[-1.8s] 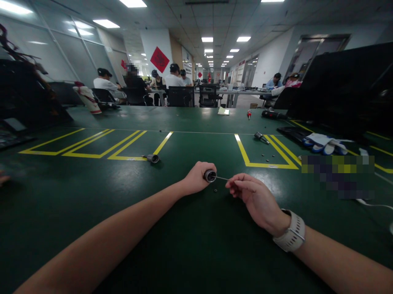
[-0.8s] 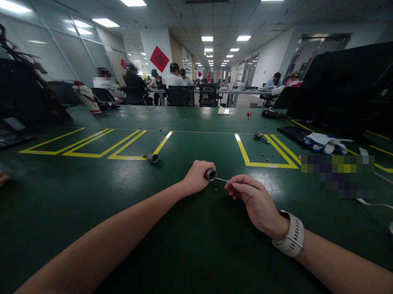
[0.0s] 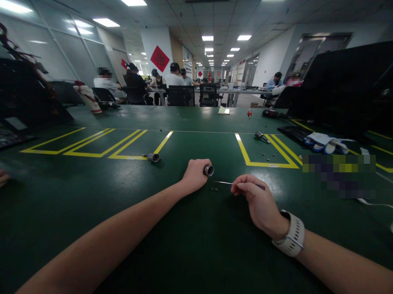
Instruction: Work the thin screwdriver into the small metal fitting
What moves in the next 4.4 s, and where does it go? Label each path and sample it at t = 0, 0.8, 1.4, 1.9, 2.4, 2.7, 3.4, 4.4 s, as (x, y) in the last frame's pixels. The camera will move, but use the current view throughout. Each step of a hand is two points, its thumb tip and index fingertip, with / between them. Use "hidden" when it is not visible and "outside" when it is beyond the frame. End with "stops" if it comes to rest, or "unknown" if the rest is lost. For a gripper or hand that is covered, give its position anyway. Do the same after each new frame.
right hand: (238, 184)/(236, 187) (229, 185)/(223, 184) (228, 192)/(223, 193) (231, 188)/(225, 189) (234, 182)/(231, 182) stops

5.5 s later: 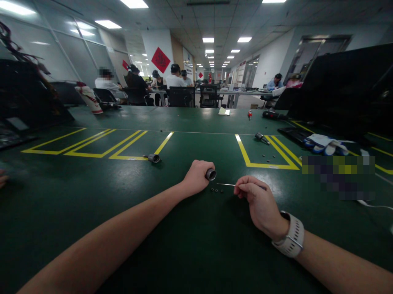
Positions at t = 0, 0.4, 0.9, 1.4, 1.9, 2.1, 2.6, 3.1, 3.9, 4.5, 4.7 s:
small cylindrical metal fitting: (211, 174) (211, 171) (214, 178) (212, 180) (210, 184) (210, 184) (210, 184) (210, 184) (212, 187) (209, 182) (207, 180)
thin purple-handled screwdriver: (240, 186) (242, 180) (244, 178) (242, 178) (237, 179) (234, 181) (233, 182) (234, 183) (239, 184) (240, 183) (236, 184)
left hand: (209, 176)/(213, 176) (214, 178)/(214, 173) (222, 184)/(218, 180) (222, 180)/(217, 178) outside outside/(253, 292) outside outside (212, 196)/(218, 188) (208, 187)/(211, 176) (207, 183)/(209, 173)
right hand: (239, 186)/(237, 187) (238, 180)/(238, 181) (236, 175)/(232, 174) (234, 179)/(230, 177) (229, 183)/(226, 178) (227, 185)/(224, 179) (226, 186)/(223, 181) (227, 186)/(224, 181) (232, 187)/(228, 182) (233, 186)/(229, 181) (230, 187)/(225, 182)

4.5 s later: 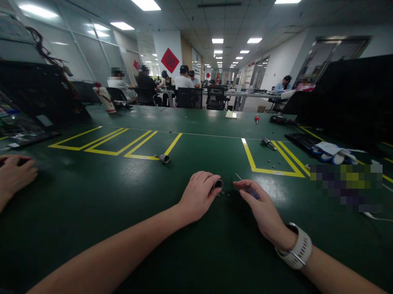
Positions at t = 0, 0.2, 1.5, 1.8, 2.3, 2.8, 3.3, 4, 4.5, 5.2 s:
small cylindrical metal fitting: (218, 185) (216, 183) (206, 173) (209, 178) (214, 178) stops
thin purple-handled screwdriver: (247, 187) (244, 188) (228, 196) (235, 190) (253, 190) (254, 192) (238, 200) (234, 203) stops
left hand: (218, 189)/(221, 180) (217, 186)/(219, 177) (207, 178)/(209, 169) (210, 182)/(211, 172) (215, 185)/(217, 170) (214, 185)/(217, 171) (216, 186)/(218, 172) stops
right hand: (241, 190)/(237, 184) (238, 191)/(234, 185) (231, 205)/(220, 207) (232, 196)/(224, 187) (247, 176)/(250, 190) (243, 182)/(246, 197) (232, 201)/(229, 202) (228, 205)/(223, 204) stops

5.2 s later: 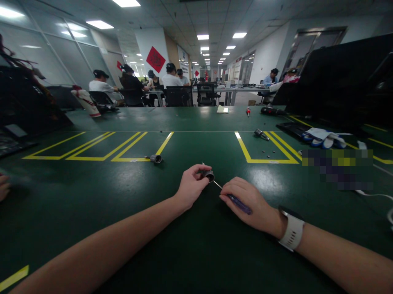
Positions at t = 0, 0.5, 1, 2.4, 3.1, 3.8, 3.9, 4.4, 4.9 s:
thin purple-handled screwdriver: (231, 196) (230, 195) (249, 179) (245, 187) (249, 182) stops
right hand: (225, 200)/(220, 199) (224, 197)/(218, 196) (239, 166)/(246, 182) (230, 183)/(231, 194) (236, 169)/(229, 187) (246, 163)/(232, 184) (246, 163)/(232, 184) (244, 163)/(231, 181) (244, 165)/(233, 184)

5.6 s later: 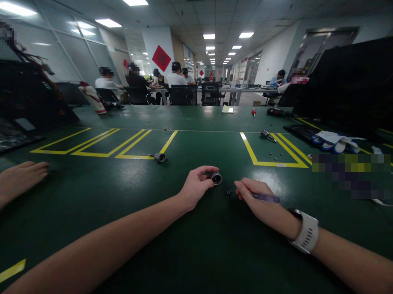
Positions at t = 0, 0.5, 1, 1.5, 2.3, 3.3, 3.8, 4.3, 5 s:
small cylindrical metal fitting: (216, 179) (217, 177) (218, 180) (217, 182) (218, 183) (218, 183) (218, 183) (218, 182) (212, 172)
thin purple-handled screwdriver: (254, 195) (241, 202) (239, 201) (237, 208) (235, 213) (234, 214) (234, 214) (234, 213) (254, 187)
left hand: (215, 184)/(218, 170) (217, 185)/(219, 170) (220, 185)/(222, 173) (217, 183)/(222, 175) (218, 183)/(223, 174) (218, 183)/(223, 174) (218, 183)/(222, 173) (218, 184)/(223, 173) (214, 179)/(212, 163)
right hand: (235, 183)/(238, 198) (233, 201)/(223, 194) (233, 200)/(219, 190) (231, 203)/(218, 196) (230, 205)/(219, 200) (229, 203)/(219, 199) (228, 203)/(219, 199) (229, 203)/(219, 199) (241, 184)/(237, 191)

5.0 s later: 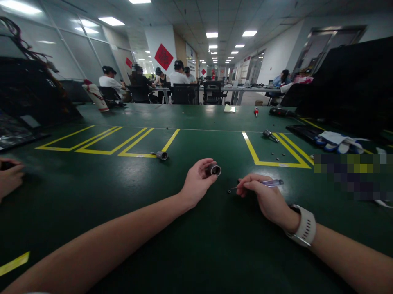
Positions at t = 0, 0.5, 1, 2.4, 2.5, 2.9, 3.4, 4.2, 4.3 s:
small cylindrical metal fitting: (215, 170) (217, 169) (219, 173) (220, 181) (220, 181) (215, 178) (152, 133) (142, 146) (138, 142)
thin purple-handled screwdriver: (257, 185) (255, 192) (248, 202) (240, 203) (240, 203) (247, 209) (241, 207) stops
left hand: (217, 177)/(214, 161) (220, 175)/(217, 163) (222, 179)/(220, 164) (220, 180)/(224, 174) (220, 180)/(224, 174) (219, 177)/(221, 171) (158, 134)/(155, 128) (146, 147)/(144, 145) (144, 142)/(141, 141)
right hand: (244, 183)/(240, 189) (243, 189)/(237, 197) (239, 197)/(229, 191) (233, 200)/(222, 193) (233, 199)/(221, 193) (238, 205)/(226, 199) (235, 204)/(222, 199) (233, 208)/(221, 205) (234, 207)/(220, 202)

